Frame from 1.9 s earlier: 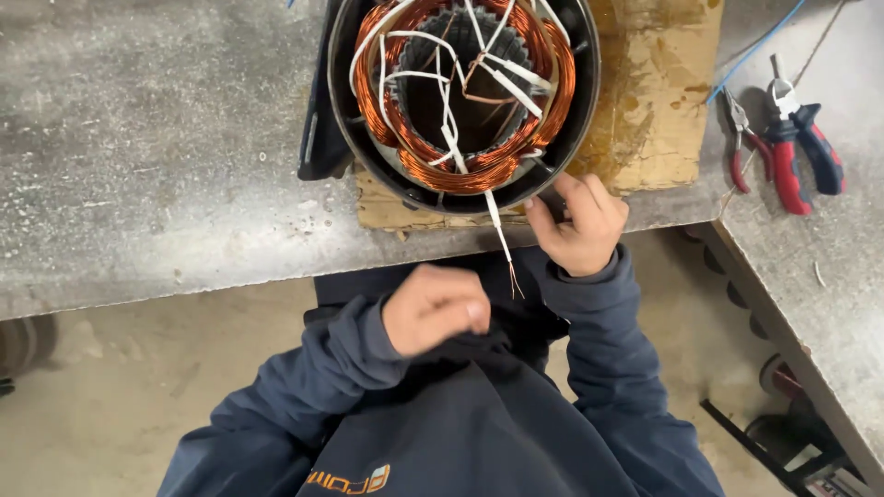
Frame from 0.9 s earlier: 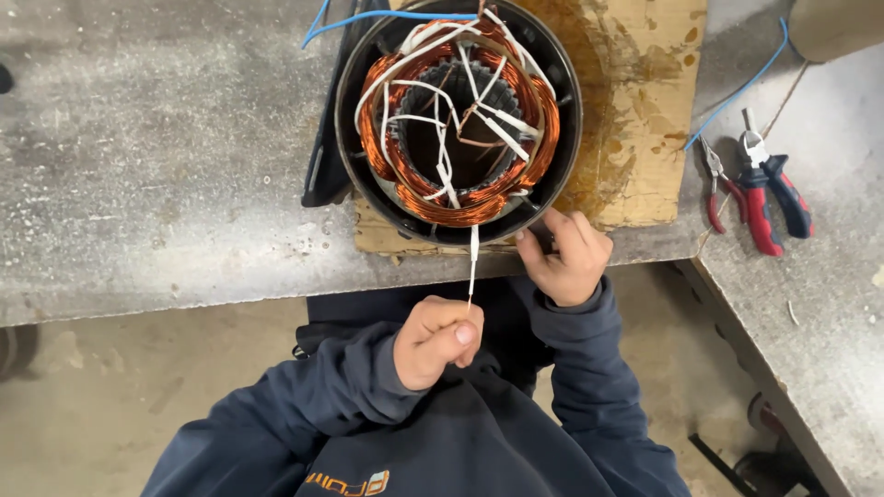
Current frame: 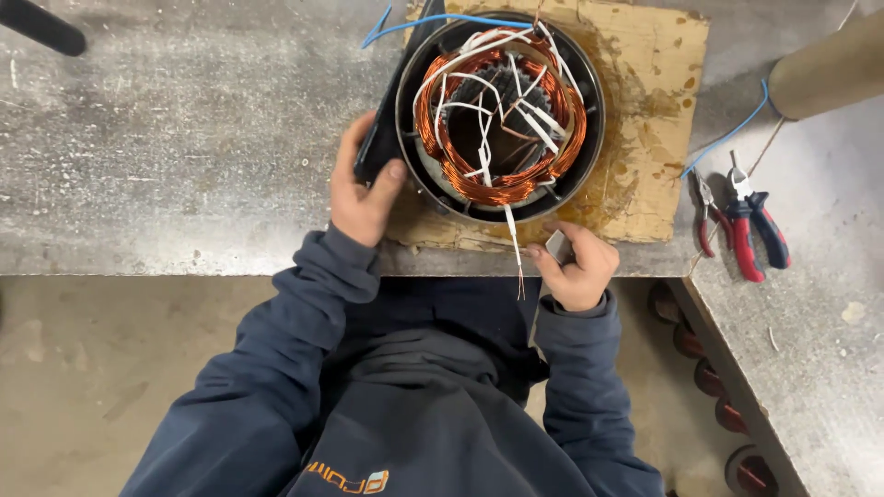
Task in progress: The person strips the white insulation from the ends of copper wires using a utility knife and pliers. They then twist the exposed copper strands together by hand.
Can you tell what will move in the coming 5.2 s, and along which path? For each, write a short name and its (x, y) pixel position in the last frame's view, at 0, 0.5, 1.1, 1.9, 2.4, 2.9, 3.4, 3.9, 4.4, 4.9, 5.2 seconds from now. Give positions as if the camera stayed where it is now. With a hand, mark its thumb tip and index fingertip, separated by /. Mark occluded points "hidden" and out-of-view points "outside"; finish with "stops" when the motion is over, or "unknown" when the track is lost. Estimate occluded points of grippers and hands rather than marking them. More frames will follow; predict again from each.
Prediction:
motor stator with copper windings in black housing: (499, 119) (497, 115) (490, 103) (507, 144) (524, 87) stops
flat metal knife blade: (558, 247) (558, 252) (574, 254) (562, 238) (555, 228) (561, 225) (563, 230) (563, 226) (553, 242) (532, 234) (526, 254)
left hand: (399, 162)/(374, 115) (390, 138)/(390, 119) (380, 71)/(398, 55) (438, 25)/outside (490, 146)/(514, 53) (440, 200)/(470, 181) (440, 233)/(453, 218) (450, 204)/(464, 233) (446, 198)/(450, 225) (450, 226)/(449, 245) (433, 232)/(431, 233)
right hand: (528, 246)/(551, 228) (528, 245)/(552, 229) (545, 247)/(563, 231) (546, 234)/(560, 218) (534, 222)/(561, 209) (538, 215)/(562, 203) (540, 219)/(564, 210) (530, 219)/(561, 206) (546, 251)/(553, 226) (504, 250)/(522, 222) (486, 235)/(512, 226)

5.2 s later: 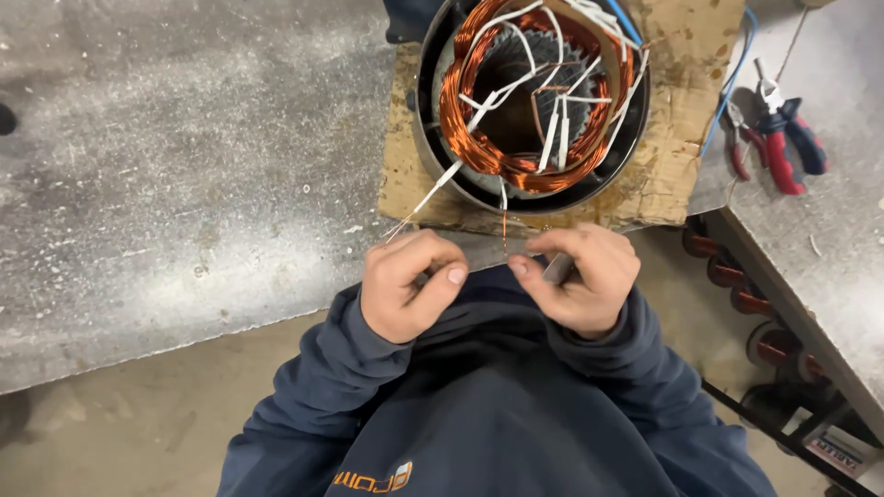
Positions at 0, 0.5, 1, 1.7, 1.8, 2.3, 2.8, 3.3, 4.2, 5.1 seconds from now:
flat metal knife blade: (558, 269) (552, 268) (560, 267) (550, 267) (554, 262) (550, 270) (567, 235) (548, 287) (623, 167) (623, 167)
small red-handled pliers: (742, 135) (742, 135) (742, 135) (742, 135) (742, 135) (742, 135) (742, 135) (742, 135) (742, 135) (761, 211)
left hand: (461, 266)/(458, 265) (499, 241)/(499, 225) (508, 249)/(506, 229) (492, 243)/(491, 227) (484, 240)/(483, 225) (504, 227)/(486, 231) (504, 243)/(479, 258) (485, 246)/(476, 253) (484, 302)/(477, 301) (488, 313)/(482, 302)
right hand: (513, 254)/(540, 244) (510, 251)/(534, 234) (520, 249)/(539, 233) (516, 235)/(533, 228) (523, 229)/(539, 224) (527, 233)/(545, 228) (542, 213)/(559, 204) (542, 304)/(539, 273) (693, 167)/(708, 147) (782, 197)/(770, 194)

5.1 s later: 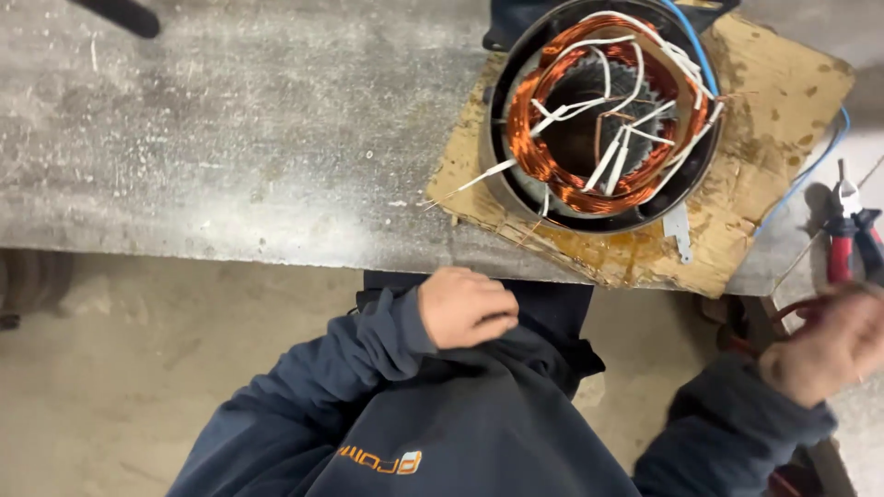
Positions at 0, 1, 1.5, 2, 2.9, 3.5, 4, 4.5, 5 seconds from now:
small red-handled pliers: (808, 311) (510, 270) (513, 275) (508, 269) (508, 267) (510, 274) (506, 282) (506, 277) (506, 269)
left hand: (510, 331)/(506, 319) (506, 272)/(518, 248) (510, 273)/(517, 251) (508, 270)/(521, 243) (506, 269)/(519, 244) (511, 281)/(520, 261) (501, 289)/(510, 274) (502, 288)/(510, 262) (504, 278)/(514, 252)
right hand: (833, 301)/(822, 296) (495, 283)/(492, 288) (496, 285)/(482, 273) (495, 279)/(484, 272) (495, 275)/(488, 272) (484, 289)/(481, 253) (489, 299)/(482, 285) (489, 297)/(490, 289) (485, 283)/(479, 271)

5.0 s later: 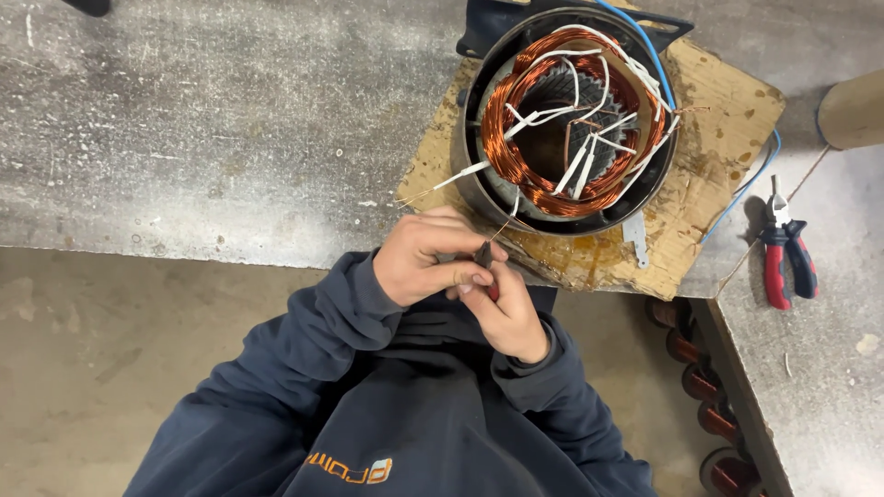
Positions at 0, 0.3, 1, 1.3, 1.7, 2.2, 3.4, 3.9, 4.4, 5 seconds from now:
flat metal knife blade: (635, 235) (635, 235) (635, 235) (635, 235) hidden hidden (522, 189) (531, 192) (542, 195) (562, 234)
small red-handled pliers: (486, 269) (494, 273) (504, 287) (510, 284) (505, 290) (513, 282) (512, 283) (510, 277) (508, 277) (504, 272)
left hand: (485, 278)/(494, 252) (492, 285)/(503, 264) (515, 312)/(522, 294) (526, 315)/(516, 306) (516, 327)/(499, 310) (519, 315)/(510, 306) (506, 314)/(486, 301) (508, 312)/(493, 294) (509, 313)/(483, 287) (511, 311)/(486, 287)
right hand: (462, 284)/(456, 273) (458, 285)/(462, 267) (452, 314)/(464, 284) (539, 317)/(552, 293) (637, 255)/(659, 225) (627, 254)/(639, 239) (562, 246)/(544, 212) (562, 248)/(546, 216) (566, 252)/(553, 220) (557, 267)/(566, 237)

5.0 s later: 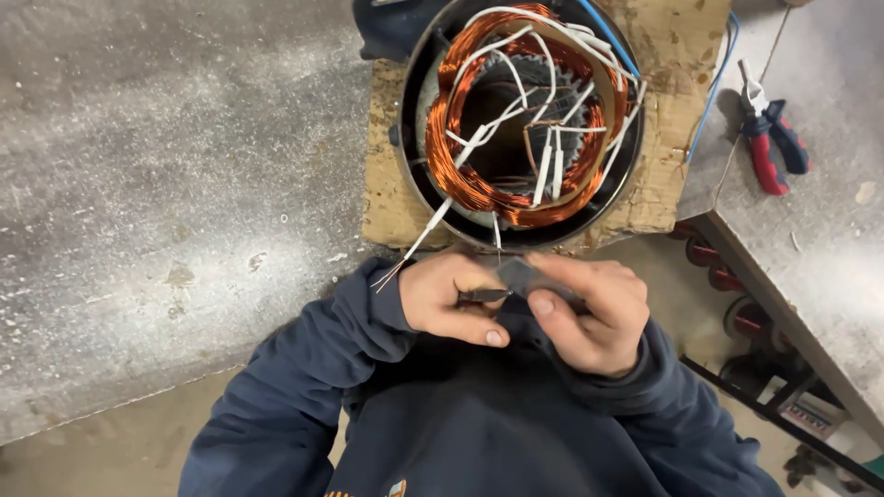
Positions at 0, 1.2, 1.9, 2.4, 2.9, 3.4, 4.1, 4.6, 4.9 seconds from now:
flat metal knife blade: (532, 280) (534, 277) (515, 298) (503, 275) (530, 254) (544, 272) (526, 291) (514, 271) (514, 275)
small red-handled pliers: (479, 297) (475, 295) (487, 295) (494, 292) (494, 292) (496, 290) (492, 293) (500, 292) (501, 291)
left hand: (499, 344)/(465, 316) (500, 340)/(470, 316) (501, 345)/(470, 314) (507, 343)/(472, 312) (510, 343)/(475, 312) stops
right hand: (536, 283)/(537, 250) (527, 278)/(540, 247) (554, 300)/(522, 267) (553, 285)/(505, 247) (563, 273)/(523, 236) (575, 303)/(556, 264) (542, 289)/(575, 257) (529, 265)/(564, 232) (530, 268)/(558, 238)

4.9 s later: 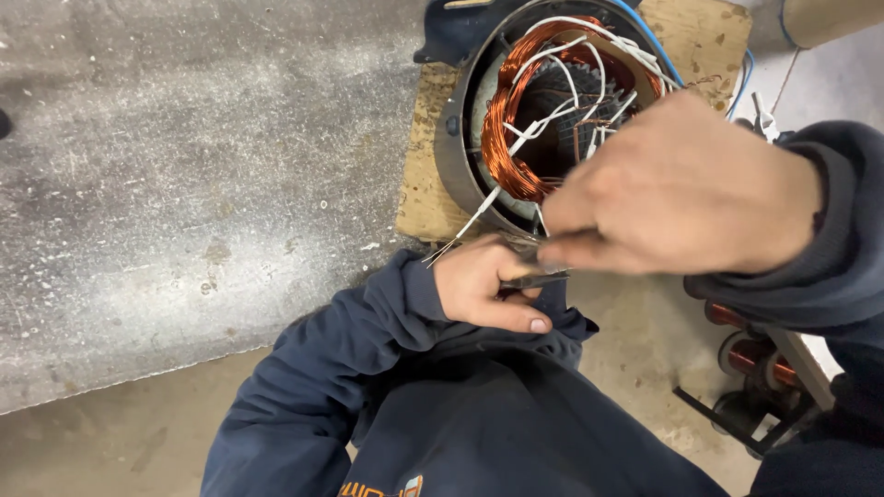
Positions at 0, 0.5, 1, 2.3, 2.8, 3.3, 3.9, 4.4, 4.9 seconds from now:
flat metal knife blade: (546, 253) (555, 257) (557, 223) (566, 272) (632, 254) (623, 271) (568, 244) (568, 235) (569, 253)
small red-handled pliers: (525, 282) (524, 282) (526, 281) (511, 287) (506, 279) (526, 273) (526, 277) (524, 278) (519, 276)
left hand: (539, 332)/(504, 299) (542, 330)/(507, 297) (541, 329)/(505, 299) (529, 332)/(497, 304) (525, 331)/(494, 307) (513, 304)/(500, 308) (509, 308)/(498, 313) stops
right hand: (559, 251)/(587, 224) (562, 254)/(581, 229) (560, 239)/(587, 213) (581, 276)/(592, 271) (649, 265)/(643, 241) (633, 290)/(647, 261) (574, 243)/(578, 229) (586, 230)/(585, 223) (589, 249)/(588, 239)

